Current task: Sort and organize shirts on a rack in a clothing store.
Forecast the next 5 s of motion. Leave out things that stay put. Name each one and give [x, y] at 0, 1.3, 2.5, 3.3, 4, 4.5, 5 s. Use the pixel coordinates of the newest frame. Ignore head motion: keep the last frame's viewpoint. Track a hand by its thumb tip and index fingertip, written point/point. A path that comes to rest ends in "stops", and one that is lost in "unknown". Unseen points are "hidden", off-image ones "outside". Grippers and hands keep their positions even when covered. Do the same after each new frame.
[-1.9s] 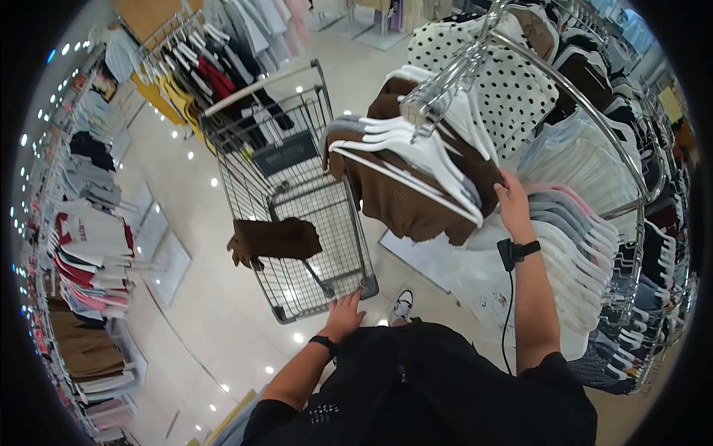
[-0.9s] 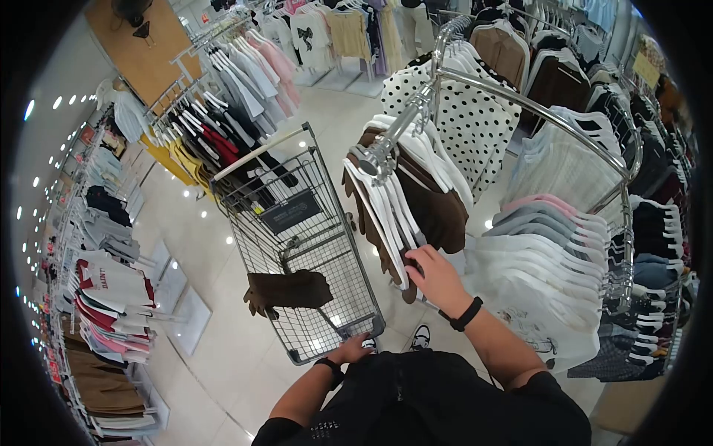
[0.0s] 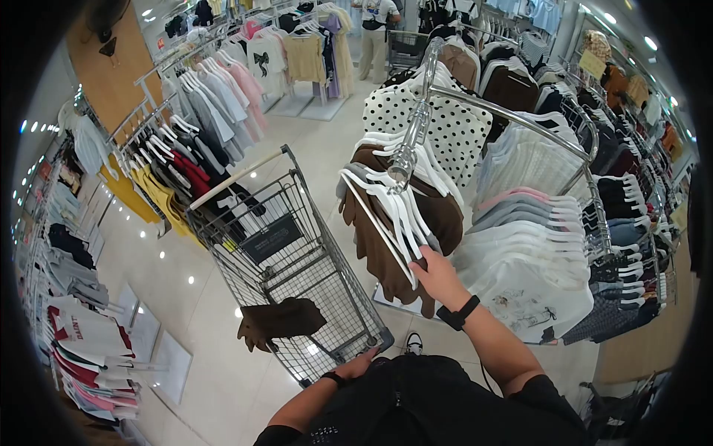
metal shopping cart: [295, 273] [289, 270] [337, 302] [349, 378] [422, 389] [480, 410] [527, 399]
brown shirt: [379, 251] [435, 339] [463, 353] [451, 381] [481, 418] outside outside
white plastic hanger: [396, 212] [444, 334] [492, 363] [488, 394] outside outside outside
left hand: [378, 361]/[378, 344] [373, 352]/[374, 346] [374, 373]/[364, 365] [305, 362]/[305, 355] [285, 375]/[277, 362] [350, 416]/[335, 404] [414, 411]/[404, 395]
right hand: [413, 263]/[420, 254] [463, 359]/[470, 361] [516, 377]/[521, 377] [495, 435]/[499, 439] outside outside/[540, 439] outside

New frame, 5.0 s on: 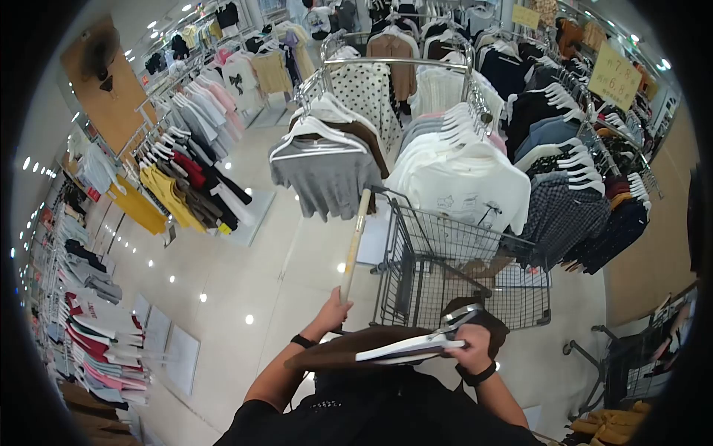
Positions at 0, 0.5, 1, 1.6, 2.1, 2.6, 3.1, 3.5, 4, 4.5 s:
metal shopping cart: [451, 265] [452, 272] [452, 272] [453, 267] [431, 261] [421, 275] [440, 306] [438, 312] [423, 279] [433, 284]
brown shirt: [368, 346] [316, 331] [311, 316] [322, 274] [308, 264] [279, 270] [286, 281] [304, 289] [313, 293] [292, 284]
white plastic hanger: [412, 346] [341, 308] [304, 294] [316, 280] [309, 269] [285, 278] [294, 291] [313, 303] [324, 305] [306, 293]
left hand: [352, 300]/[343, 287] [299, 295]/[315, 298] [275, 305]/[272, 305] [279, 280]/[279, 277] [274, 263]/[276, 260] [253, 271]/[256, 269] [260, 283]/[263, 281] [275, 295]/[283, 292] [284, 298]/[291, 294] [269, 287]/[278, 284]
right hand: [439, 348]/[457, 341] [376, 327]/[392, 326] [334, 301]/[352, 297] [395, 260]/[402, 260] [383, 245]/[394, 249] [378, 242]/[387, 248] [426, 229]/[432, 238] [467, 216]/[473, 229] [392, 275]/[404, 271] [390, 293]/[399, 284]

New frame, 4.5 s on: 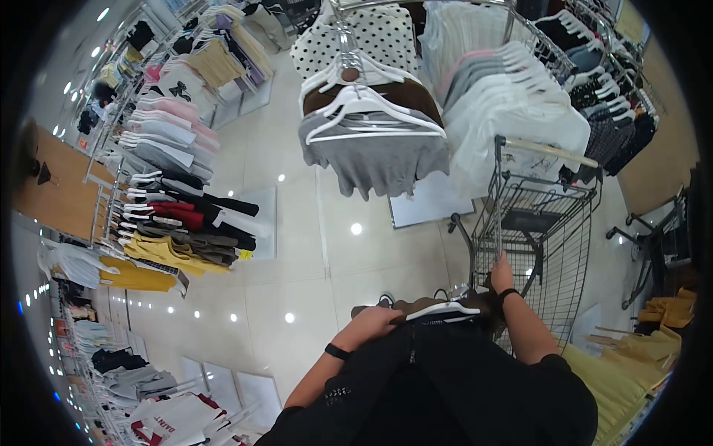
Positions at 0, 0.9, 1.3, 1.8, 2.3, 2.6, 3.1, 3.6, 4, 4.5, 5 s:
metal shopping cart: [540, 240] [533, 196] stops
brown shirt: [421, 307] [375, 276] [382, 238] [384, 218] [389, 221] [400, 220] [409, 221] [398, 211] [389, 210] [372, 206] [398, 198]
white plastic hanger: [443, 309] [403, 274] [422, 237] [405, 227] [414, 220] [411, 218] [408, 218] [397, 205] [387, 205] [392, 197] [495, 142]
white plastic hanger: [368, 114] [368, 114] [357, 122] [334, 137] [371, 158] [468, 82] [502, 59] [437, 33] [430, 51] [419, 56] [419, 56]
left hand: [396, 324]/[403, 315] [360, 293]/[364, 287] [384, 247]/[383, 246] [364, 232]/[370, 226] [366, 229]/[371, 225] [367, 229]/[370, 225] [369, 233]/[371, 231] [360, 226]/[361, 224] [349, 226]/[351, 223] [344, 196]/[343, 198] [365, 190]/[364, 193]
right hand: [496, 260]/[500, 248] [446, 160]/[448, 149] [425, 144]/[427, 126] [393, 154]/[390, 148] [429, 156]/[440, 149] [523, 101]/[519, 116] [509, 82]/[508, 87] [453, 43]/[460, 48] [444, 79]/[448, 74] [396, 181]/[403, 184] [527, 153]/[502, 162]

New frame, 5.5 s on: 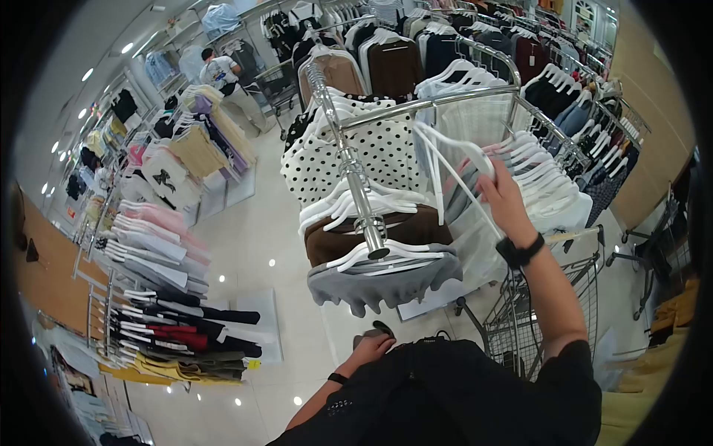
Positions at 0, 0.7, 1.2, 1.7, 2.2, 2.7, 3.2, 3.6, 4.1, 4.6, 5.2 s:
brown shirt: [379, 332] [363, 347] [392, 352] [456, 386] [517, 392] [497, 386] [486, 381] [474, 372] hidden hidden hidden
white plastic hanger: [466, 162] [430, 145] [440, 168] stops
gray shirt on a white hanger: [384, 279] [384, 279] [384, 279] [384, 279] [384, 279] [384, 279] [384, 279] [376, 283] [395, 284] [396, 300] [399, 297]
left hand: [393, 339]/[390, 338] [352, 352]/[349, 356] [397, 378]/[388, 375] [450, 382]/[447, 379] [437, 401]/[433, 398] [355, 422]/[357, 422] [339, 342]/[343, 344] [310, 287]/[302, 276] [336, 293]/[334, 295] [334, 299]/[337, 302] [333, 304]/[336, 309]
right hand: [482, 176]/[481, 164] [437, 182]/[437, 173] [404, 378]/[396, 352] [461, 396]/[459, 391] [535, 382]/[545, 370] [510, 379]/[519, 368] [510, 366]/[518, 352] [467, 295]/[466, 281] [449, 261]/[451, 256] [455, 262]/[459, 262] [460, 268]/[461, 268]

